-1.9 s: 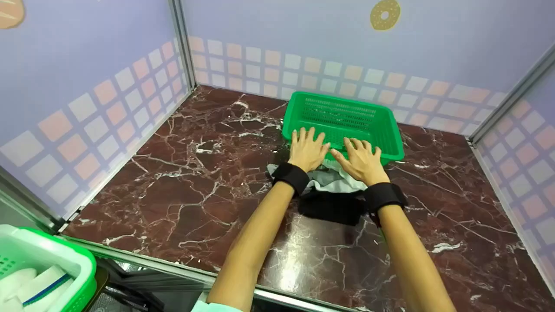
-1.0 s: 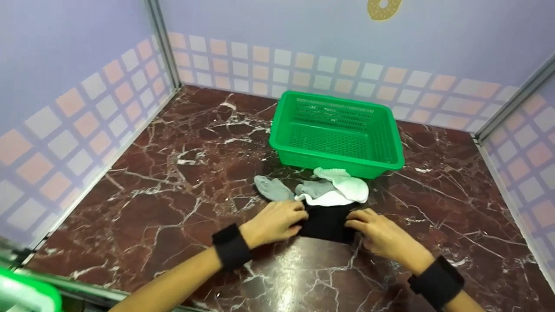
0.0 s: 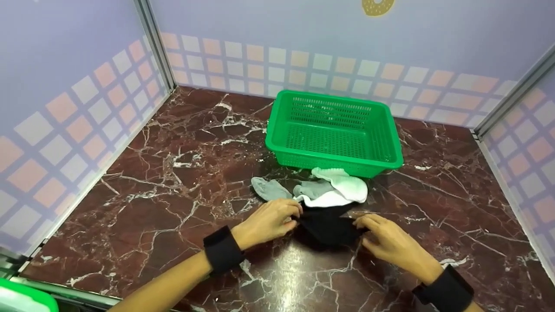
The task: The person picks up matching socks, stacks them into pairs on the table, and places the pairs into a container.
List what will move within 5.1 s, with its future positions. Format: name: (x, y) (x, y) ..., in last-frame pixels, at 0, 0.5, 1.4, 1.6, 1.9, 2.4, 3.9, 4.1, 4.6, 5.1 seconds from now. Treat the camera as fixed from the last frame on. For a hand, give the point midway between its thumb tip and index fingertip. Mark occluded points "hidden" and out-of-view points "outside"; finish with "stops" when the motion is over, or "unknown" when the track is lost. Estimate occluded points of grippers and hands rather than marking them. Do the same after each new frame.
black sock: (328, 230) (331, 232) (320, 259) stops
black sock: (330, 211) (330, 211) (330, 211) (330, 211) (330, 211) (330, 211) (359, 222) (352, 226) (339, 230) (326, 234)
left hand: (293, 217) (295, 218) (287, 240) (286, 240) (282, 235) (295, 217) (315, 194) (333, 200) (317, 217) (300, 210)
right hand: (357, 228) (363, 229) (346, 255) (345, 254) (346, 254) (347, 231) (354, 213) (348, 217) (349, 215) (356, 221)

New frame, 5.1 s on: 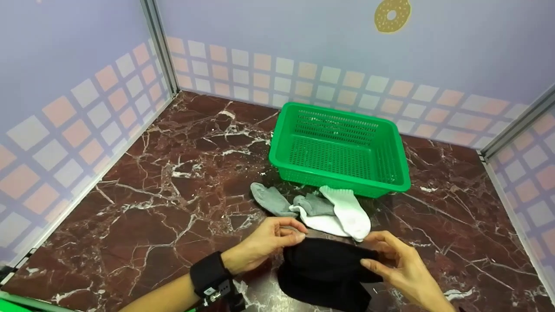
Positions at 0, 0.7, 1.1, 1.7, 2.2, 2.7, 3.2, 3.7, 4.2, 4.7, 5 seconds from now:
black sock: (323, 293) (323, 293) (323, 293) (323, 293) (323, 293) (326, 291) (334, 266) (351, 174) (337, 149) (329, 157) (328, 160)
black sock: (330, 261) (323, 276) (322, 282) (322, 283) (323, 284) (327, 287) (334, 260) (351, 170) (337, 144) (329, 154) (328, 158)
left hand: (303, 233) (289, 253) (288, 257) (286, 259) (293, 244) (297, 270) (308, 242) (314, 150) (311, 130) (310, 135) (308, 137)
right hand: (361, 249) (351, 274) (350, 280) (349, 281) (348, 268) (342, 280) (361, 254) (387, 167) (357, 141) (343, 150) (343, 152)

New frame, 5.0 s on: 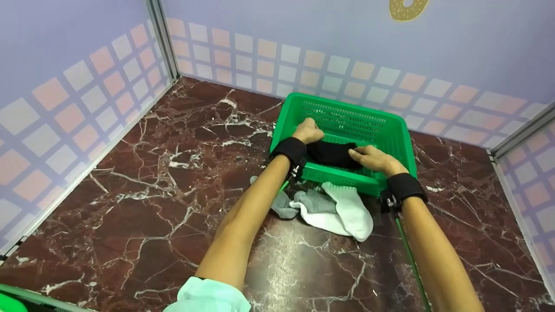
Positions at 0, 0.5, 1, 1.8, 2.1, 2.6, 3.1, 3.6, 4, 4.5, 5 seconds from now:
white sock: (351, 211) (351, 211) (352, 221) (353, 213) (354, 212) (344, 235) (357, 233) (351, 261) (334, 283) (328, 285) (328, 292)
left hand: (312, 130) (338, 138) (321, 188) (336, 191) (345, 193) (344, 215) (322, 228) (305, 220) (293, 249) (287, 260) (292, 227)
right hand: (348, 147) (344, 149) (332, 190) (351, 190) (355, 185) (362, 208) (395, 221) (387, 266) (364, 284) (354, 286) (351, 264)

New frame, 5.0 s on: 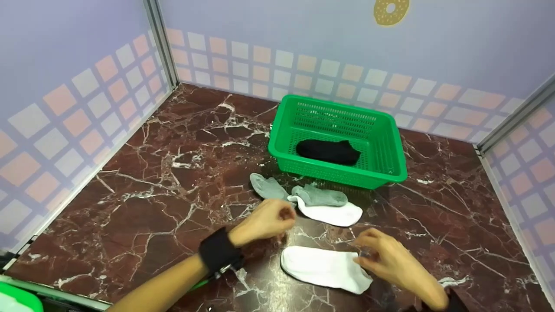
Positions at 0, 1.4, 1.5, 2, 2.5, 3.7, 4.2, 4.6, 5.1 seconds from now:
white sock: (330, 214) (314, 198) (327, 203) (334, 218) (335, 231) (337, 265) (327, 268) (326, 268) (331, 256)
left hand: (290, 218) (284, 177) (294, 186) (328, 212) (331, 219) (297, 238) (286, 243) (293, 254) (297, 246)
right hand: (347, 249) (319, 191) (326, 189) (351, 188) (347, 203) (367, 248) (354, 252) (351, 261) (358, 258)

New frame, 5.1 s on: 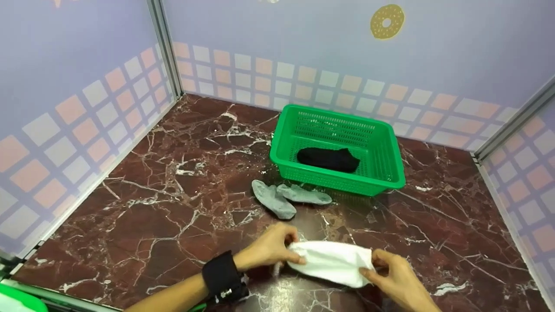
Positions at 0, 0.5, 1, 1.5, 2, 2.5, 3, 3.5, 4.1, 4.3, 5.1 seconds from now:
white sock: (331, 265) (351, 172) (345, 131) (331, 147) (328, 153) stops
white sock: (331, 260) (351, 167) (345, 128) (331, 144) (328, 151) stops
gray sock: (304, 195) (304, 195) (304, 195) (304, 195) (304, 195) (304, 195) (284, 202) (301, 200) (319, 225) (319, 236) (332, 258)
left hand: (298, 251) (313, 147) (311, 111) (308, 133) (305, 137) (298, 150) (276, 178) (297, 197) (320, 218) (321, 228) (306, 235)
right hand: (358, 263) (384, 177) (368, 133) (347, 147) (339, 155) (321, 156) (280, 186) (306, 188) (326, 214) (330, 220) (352, 251)

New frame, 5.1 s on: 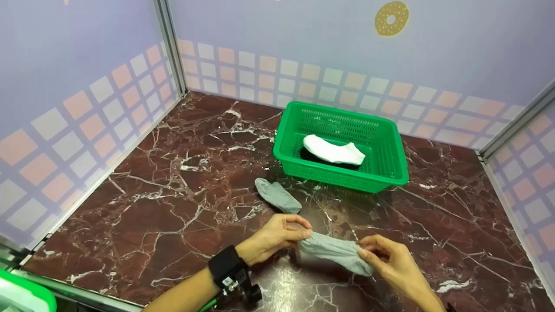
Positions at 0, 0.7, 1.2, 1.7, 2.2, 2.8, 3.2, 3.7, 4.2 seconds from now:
gray sock: (335, 251) (333, 269) (337, 274) stops
gray sock: (277, 196) (277, 196) (279, 198) (293, 195) (331, 217) (335, 246) (340, 253) (338, 263) (334, 266)
left hand: (308, 230) (302, 241) (261, 179) (287, 184) (334, 230) (320, 239) (322, 233) (313, 244) (305, 246)
right hand: (354, 246) (347, 262) (344, 251) (329, 226) (334, 206) (341, 223) (350, 236) (351, 253) (342, 257)

